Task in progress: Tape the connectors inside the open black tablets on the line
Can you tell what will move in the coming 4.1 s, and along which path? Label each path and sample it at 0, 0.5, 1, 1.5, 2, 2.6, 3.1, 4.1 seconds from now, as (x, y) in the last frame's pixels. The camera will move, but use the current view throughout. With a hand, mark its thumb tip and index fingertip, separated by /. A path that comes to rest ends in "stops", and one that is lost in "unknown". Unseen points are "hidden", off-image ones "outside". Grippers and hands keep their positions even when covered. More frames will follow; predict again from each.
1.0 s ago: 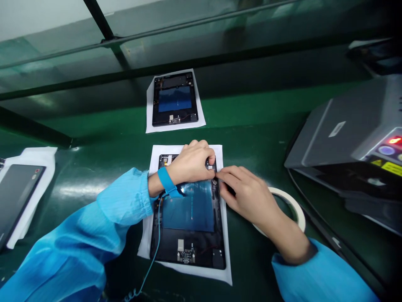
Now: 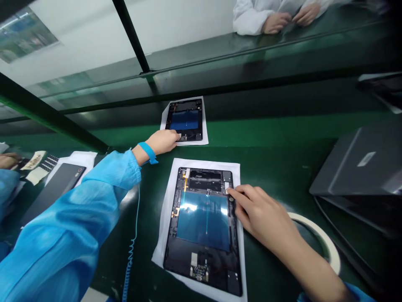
open black tablet on white foam sheet: (185, 120) (183, 127) (206, 219) (203, 212) (207, 220) (207, 227) stops
small piece of white tape: hidden hidden hidden outside outside (196, 163) (193, 171) (192, 170)
left hand: (174, 143)/(177, 141) (172, 144)/(173, 145) (187, 291)/(193, 280) (175, 261)/(192, 266) (183, 278)/(188, 283) (188, 191)/(189, 176) (189, 191)/(191, 177) (188, 188)/(189, 179)
right hand: (239, 202)/(229, 192) (238, 204)/(229, 192) (273, 229)/(259, 216) outside outside (197, 167)/(195, 164) (197, 174)/(194, 169) (193, 172)/(194, 172)

